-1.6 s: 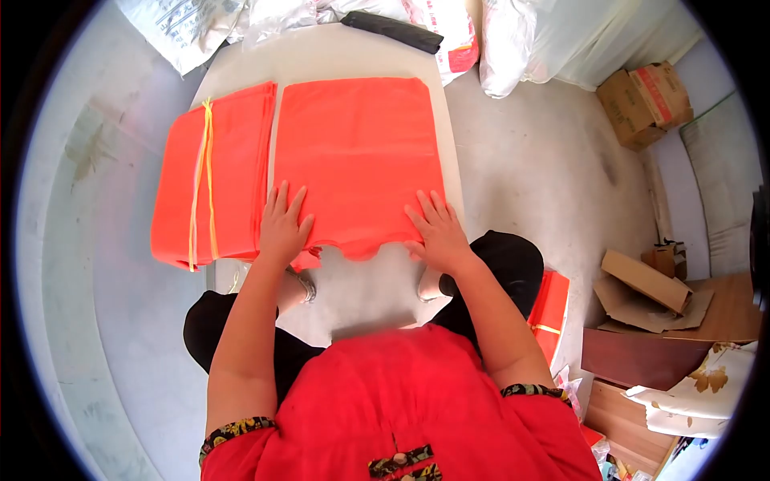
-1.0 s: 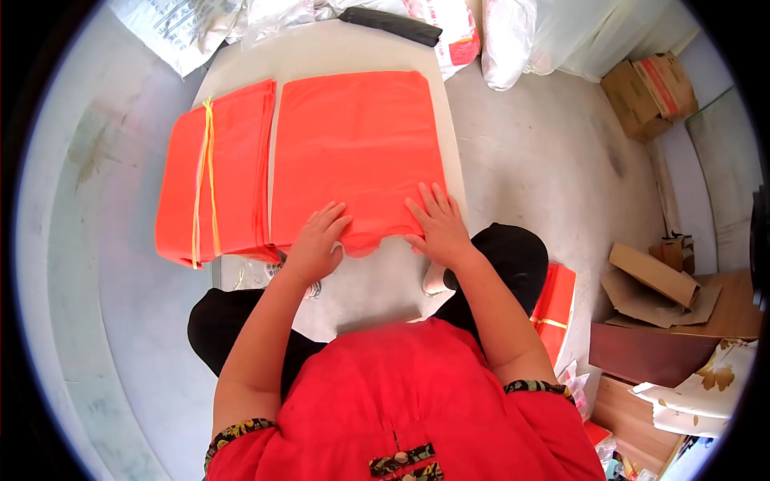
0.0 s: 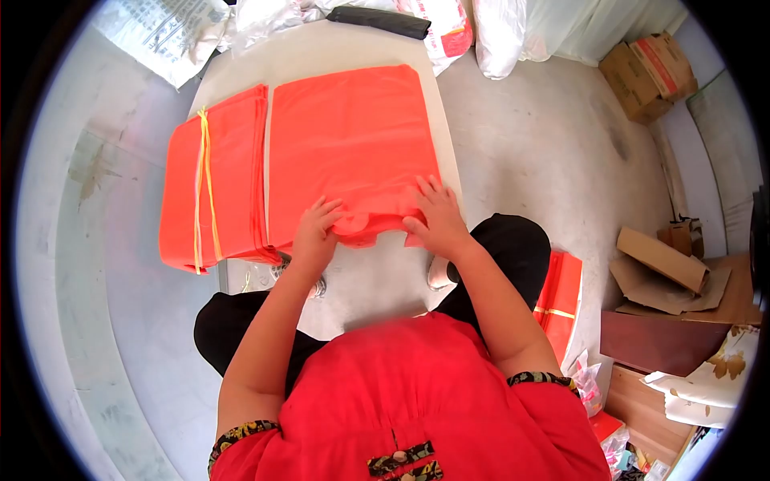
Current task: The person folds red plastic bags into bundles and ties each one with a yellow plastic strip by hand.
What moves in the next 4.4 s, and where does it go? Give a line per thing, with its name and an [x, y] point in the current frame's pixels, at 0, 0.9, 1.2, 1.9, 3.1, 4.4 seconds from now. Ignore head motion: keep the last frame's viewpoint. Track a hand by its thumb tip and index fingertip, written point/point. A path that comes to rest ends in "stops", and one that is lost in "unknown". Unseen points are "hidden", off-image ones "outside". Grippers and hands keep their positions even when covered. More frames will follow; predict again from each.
bunch of red plastic bags: [353, 149] [348, 221] [341, 265] [350, 129] [360, 167] [351, 151]
left hand: [333, 230]/[345, 212] [263, 279]/[266, 261] [219, 312]/[203, 305] [304, 241]/[313, 232] [376, 272]/[384, 275] [293, 210]/[279, 188]
right hand: [407, 220]/[411, 189] [413, 202]/[417, 177] [443, 205]/[438, 196] [381, 16]/outside [434, 127]/[438, 112] [372, 181]/[373, 148]

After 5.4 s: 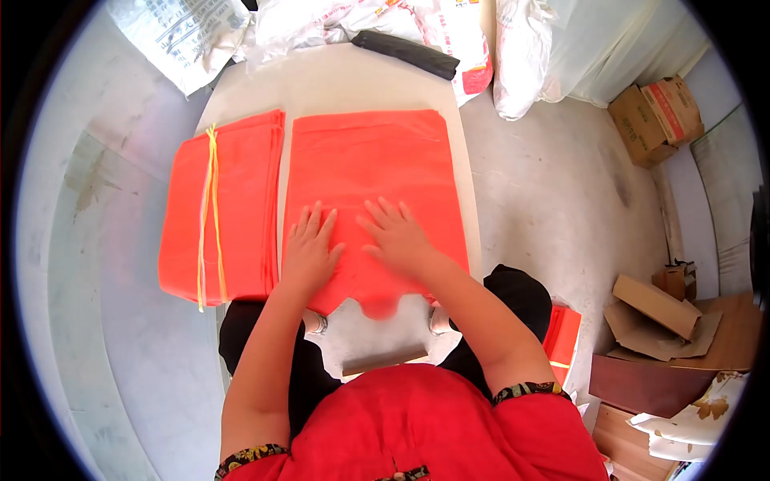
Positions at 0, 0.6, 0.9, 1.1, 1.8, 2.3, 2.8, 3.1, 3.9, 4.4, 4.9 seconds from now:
left hand: [341, 247]/[330, 211] [322, 253]/[307, 223] [320, 298]/[301, 265] [319, 294]/[303, 262] [311, 297]/[298, 261] [305, 281]/[298, 258] [344, 287]/[352, 273] [351, 287]/[363, 272] [350, 299]/[366, 285] [356, 301]/[372, 276] [361, 299]/[366, 269]
right hand: [366, 249]/[361, 215] [374, 257]/[369, 228] [357, 290]/[350, 251] [331, 288]/[322, 243] [324, 283]/[310, 240] [363, 258]/[364, 231] [374, 261]/[376, 250] [392, 274]/[396, 262] [388, 310]/[392, 305] [391, 290]/[393, 287] [387, 274]/[390, 271]

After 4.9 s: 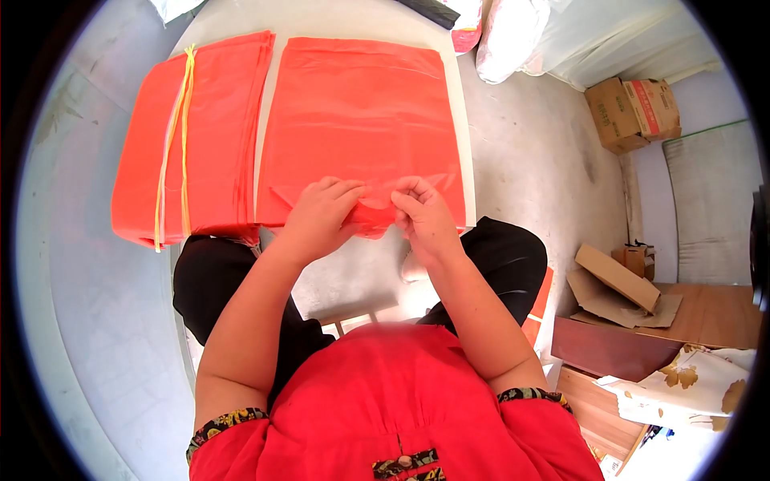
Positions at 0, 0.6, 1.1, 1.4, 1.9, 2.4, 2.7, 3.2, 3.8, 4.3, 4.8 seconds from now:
left hand: [353, 224]/[364, 189] [357, 215]/[367, 199] [347, 211]/[354, 189] [355, 217]/[368, 205] [352, 210]/[364, 201] [354, 225]/[374, 218] [354, 230]/[372, 223] [357, 230]/[373, 221] [367, 230]/[374, 222] [359, 229]/[372, 220] [367, 197]/[365, 189]
right hand: [392, 193]/[395, 190] [386, 220]/[389, 199] [392, 186]/[390, 189] [406, 204]/[400, 211] [480, 180]/[473, 172] [469, 210]/[473, 193] [457, 262]/[461, 230] [411, 188]/[403, 186] [389, 185]/[376, 186] [379, 188]/[371, 159] [402, 218]/[391, 208]

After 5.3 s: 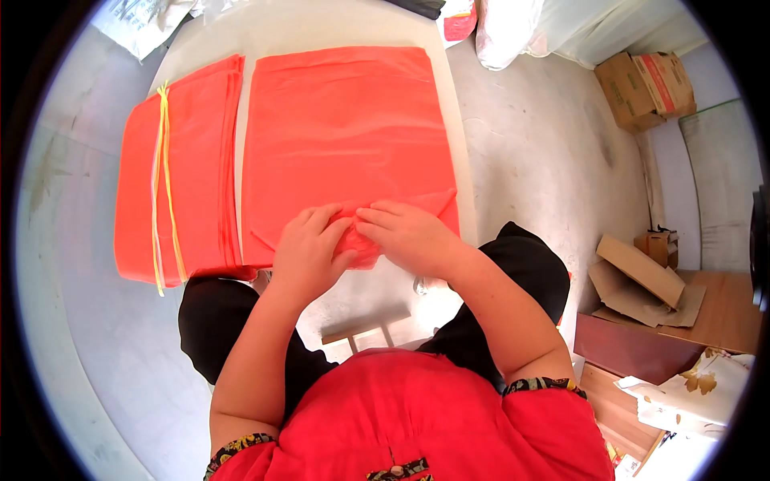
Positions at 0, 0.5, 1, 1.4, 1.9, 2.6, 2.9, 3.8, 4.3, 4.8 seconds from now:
bunch of red plastic bags: [349, 147] [347, 142] [350, 146] [346, 145] [351, 144] [362, 168] [363, 163] [363, 157] [361, 178] [371, 179]
left hand: [345, 246]/[347, 219] [318, 240]/[329, 213] [281, 227]/[275, 205] [278, 210]/[270, 201] [276, 234]/[280, 204] [269, 178]/[263, 182] [273, 171]/[264, 171] [283, 205]/[298, 183] [300, 175]/[299, 143] [322, 205]/[338, 174]
right hand: [383, 239]/[364, 224] [387, 229]/[369, 212] [393, 194]/[388, 190] [378, 217]/[364, 190] [430, 208]/[405, 184] [446, 167]/[452, 162] [450, 166]/[455, 151] [438, 194]/[416, 173] [425, 170]/[413, 139] [407, 200]/[384, 175]

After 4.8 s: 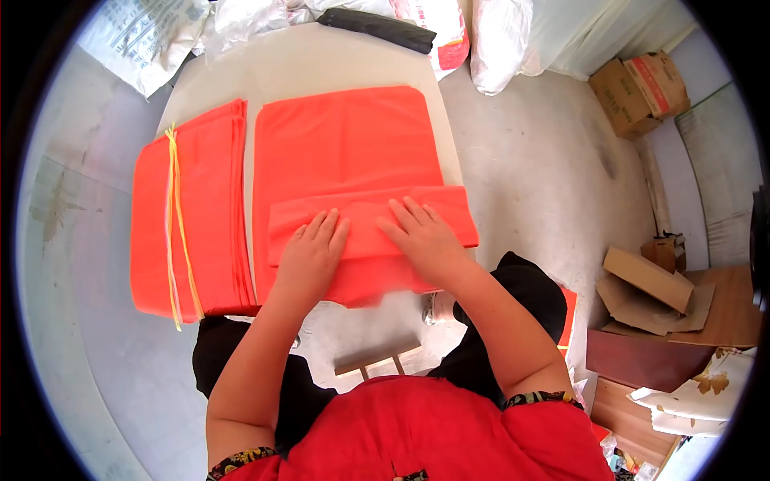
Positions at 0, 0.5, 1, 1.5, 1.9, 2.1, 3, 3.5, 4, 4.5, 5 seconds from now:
bunch of red plastic bags: [372, 224] [393, 203] [358, 215] [362, 219] [375, 218] [374, 219] [368, 213] [358, 209] [364, 210] [367, 217] [367, 217]
left hand: [327, 250]/[341, 220] [334, 257]/[336, 238] [325, 261]/[313, 211] [333, 263]/[327, 214] [348, 273]/[342, 229] [351, 269]/[343, 223] [389, 305]/[399, 275] [381, 309]/[408, 297] [376, 312]/[407, 303] [388, 328]/[409, 309] [381, 349]/[405, 316]
right hand: [407, 241]/[384, 219] [454, 179]/[461, 146] [394, 245]/[384, 225] [389, 236]/[386, 216] [403, 222]/[408, 205] [398, 225]/[405, 208] [386, 189]/[391, 175] [345, 134]/[369, 122] [343, 226]/[335, 189] [343, 207]/[343, 171] [358, 225]/[358, 189]

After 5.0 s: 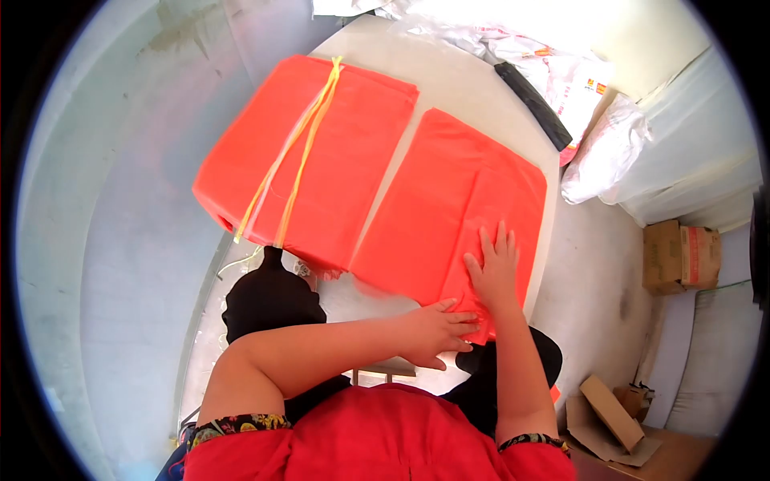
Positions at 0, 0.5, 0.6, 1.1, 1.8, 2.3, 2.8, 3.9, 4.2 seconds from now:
bunch of red plastic bags: [485, 256] [490, 252] [491, 260] [489, 259] [459, 263] [452, 260] [469, 262] [479, 264] [479, 264]
yellow plastic strip: [303, 158] [303, 158] [303, 158] [309, 168] [433, 226] [450, 253] [464, 263] [470, 249] [473, 249]
left hand: [439, 362]/[472, 344] [404, 252]/[414, 239] [359, 209]/[354, 196] [296, 200]/[289, 204] [445, 267]/[454, 270] [435, 284]/[432, 236] [437, 280]/[446, 249] [467, 264]/[476, 244] [465, 257]/[474, 240]
right hand: [469, 256]/[485, 229] [478, 283]/[522, 249] [478, 282]/[522, 246] [476, 277]/[523, 244] [464, 272]/[471, 253] [486, 280]/[489, 264] [512, 281]/[513, 282] [471, 256]/[469, 240] [474, 249]/[470, 246]

